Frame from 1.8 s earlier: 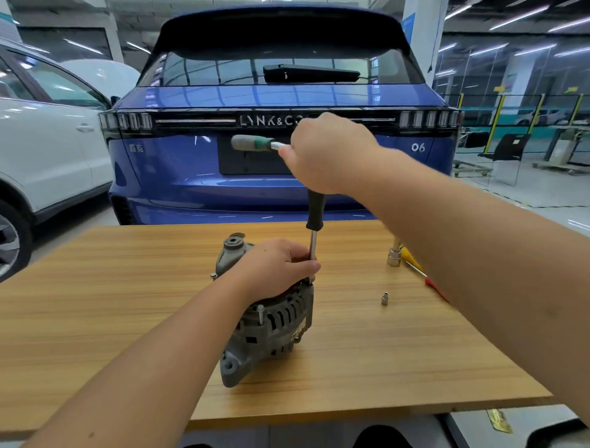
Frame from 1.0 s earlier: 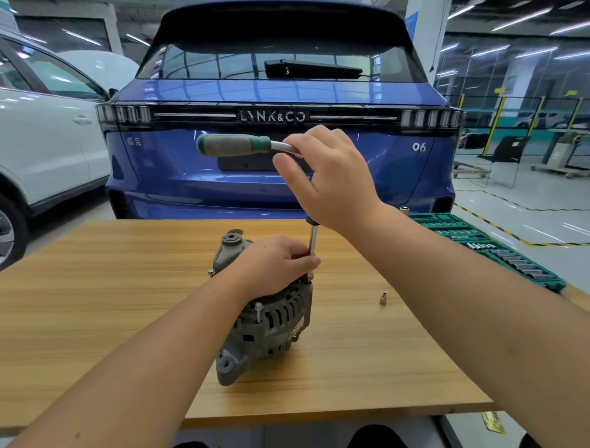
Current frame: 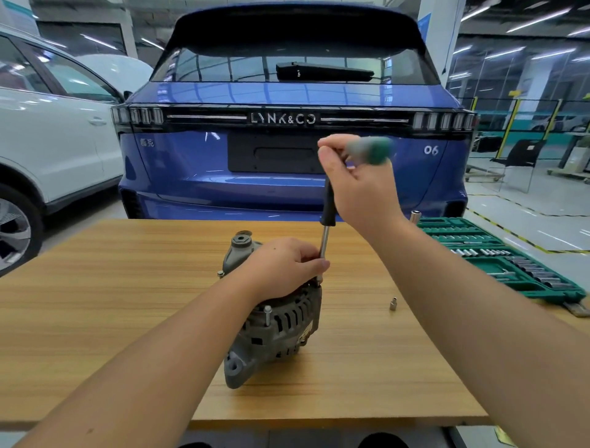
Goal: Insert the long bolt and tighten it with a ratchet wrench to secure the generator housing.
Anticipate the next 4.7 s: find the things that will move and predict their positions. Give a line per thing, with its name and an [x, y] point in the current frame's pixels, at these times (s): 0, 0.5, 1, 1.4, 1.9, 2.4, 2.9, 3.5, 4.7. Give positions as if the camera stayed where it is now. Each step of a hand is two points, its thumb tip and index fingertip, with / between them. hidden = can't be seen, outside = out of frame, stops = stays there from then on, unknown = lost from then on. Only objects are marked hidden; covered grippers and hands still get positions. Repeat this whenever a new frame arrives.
ratchet wrench with green-gray handle and black extension driver: [355, 151] [282, 155] [333, 155] [291, 155] [287, 146] [379, 156] [323, 155] [312, 140] [283, 155]
right hand: [328, 148]/[319, 148] [291, 151]/[289, 147] [320, 145]/[311, 149] [295, 164]/[302, 161] [293, 147]/[316, 173] [333, 141]/[322, 137] [324, 157]/[313, 149] [324, 148]/[321, 158] [294, 153]/[296, 160]

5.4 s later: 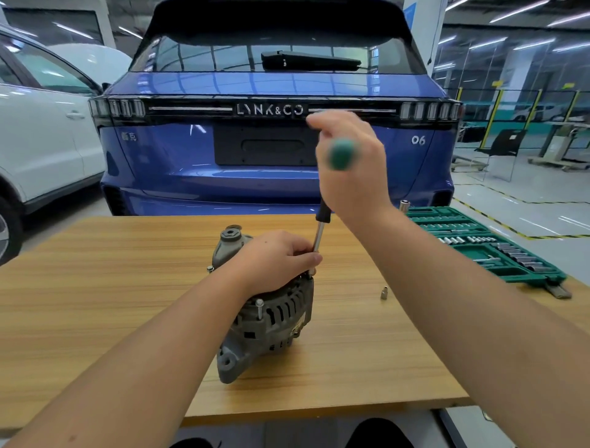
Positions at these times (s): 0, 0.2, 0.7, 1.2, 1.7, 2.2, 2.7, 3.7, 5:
ratchet wrench with green-gray handle and black extension driver: [339, 154] [302, 142] [274, 149] [314, 150] [275, 152] [276, 138] [331, 155] [289, 136] [283, 138]
right hand: [325, 139]/[308, 123] [307, 149]/[298, 145] [281, 147]/[271, 138] [297, 137]/[294, 140] [275, 161]/[281, 153] [286, 142]/[303, 162] [302, 138]/[292, 135] [291, 149]/[287, 152] [295, 143]/[303, 158]

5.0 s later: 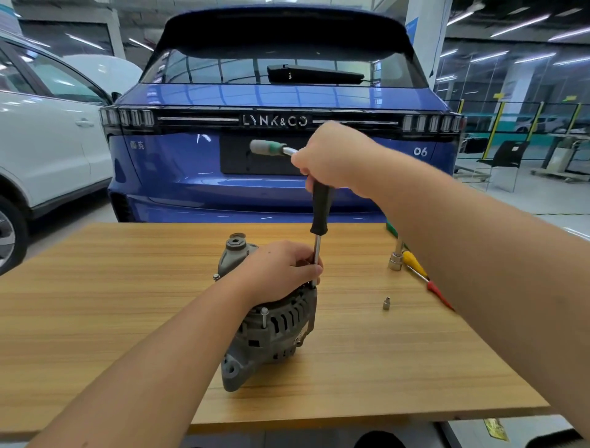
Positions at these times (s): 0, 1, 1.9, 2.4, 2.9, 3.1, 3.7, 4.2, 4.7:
ratchet wrench with green-gray handle and black extension driver: [289, 151] [286, 169] [306, 169] [277, 164] [367, 164] [312, 167] [280, 170] [328, 166] [298, 172]
right hand: [301, 157]/[309, 171] [299, 165]/[287, 160] [310, 169]/[298, 160] [292, 163]/[291, 170] [326, 149]/[323, 158] [316, 165]/[303, 157] [292, 162]/[282, 160] [311, 158]/[302, 159] [299, 168]/[292, 162]

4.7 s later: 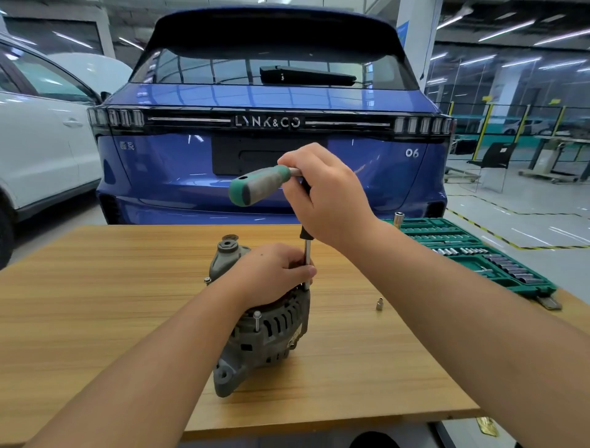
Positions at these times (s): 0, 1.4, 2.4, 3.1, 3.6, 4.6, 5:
ratchet wrench with green-gray handle and black extension driver: [291, 173] [269, 170] [338, 166] [267, 162] [368, 165] [293, 157] [369, 170]
right hand: [291, 169]/[284, 163] [280, 177]/[282, 168] [304, 153]/[300, 155] [277, 162]/[304, 185] [316, 148]/[316, 149] [304, 158]/[317, 174] [323, 152]/[318, 154]

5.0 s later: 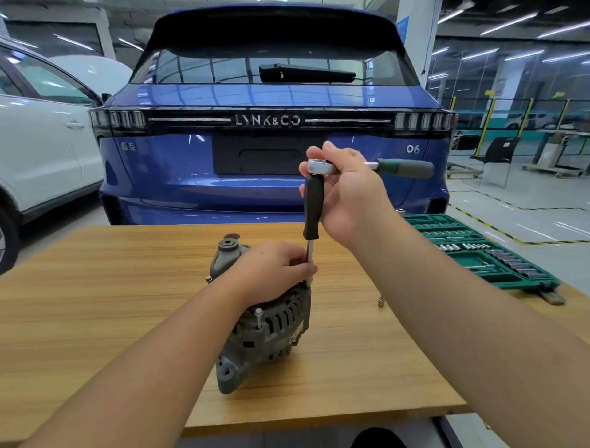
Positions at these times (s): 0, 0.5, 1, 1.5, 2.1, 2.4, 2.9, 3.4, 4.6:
ratchet wrench with green-gray handle and black extension driver: [367, 166] [356, 163] [349, 161] [355, 162] [351, 157] [310, 159] [315, 160] [316, 157] [324, 149]
gray metal generator (alternator): [263, 319] [262, 318] [263, 319] [264, 317] [266, 311] [269, 307] [269, 308] [269, 308] [266, 297]
left hand: [317, 262]/[310, 273] [318, 261]/[312, 271] [316, 261]/[308, 273] [318, 259]/[311, 270] [318, 252]/[309, 263] [314, 242]/[305, 255] [314, 242]/[307, 254] [312, 240]/[304, 253] [315, 249]/[303, 259]
right hand: [321, 150]/[317, 151] [316, 148]/[307, 158] [311, 151]/[298, 158] [305, 158]/[305, 156] [305, 153]/[303, 153] [298, 150]/[302, 159] [309, 154]/[302, 157] [314, 153]/[310, 148] [293, 168]/[300, 152]

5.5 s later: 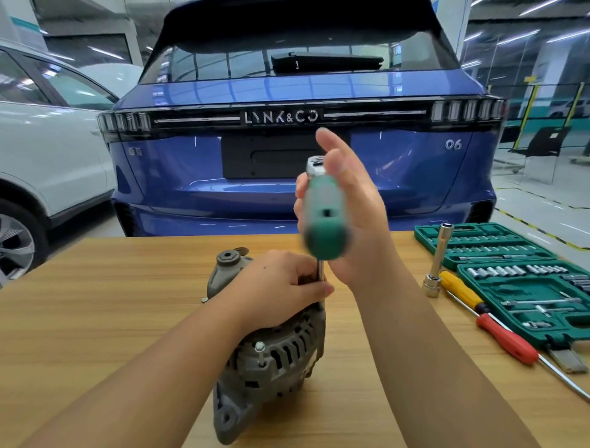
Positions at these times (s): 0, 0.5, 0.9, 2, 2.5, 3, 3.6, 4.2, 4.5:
ratchet wrench with green-gray handle and black extension driver: [321, 185] [377, 159] [352, 172] [316, 153] [282, 174] [355, 156] [376, 164] [371, 167] [313, 151]
right hand: [317, 158]/[304, 139] [303, 180]/[309, 146] [338, 144]/[298, 143] [312, 161]/[312, 173] [308, 182]/[306, 135] [297, 173]/[298, 170] [302, 185]/[295, 173] [347, 167]/[295, 155] [308, 168]/[307, 181]

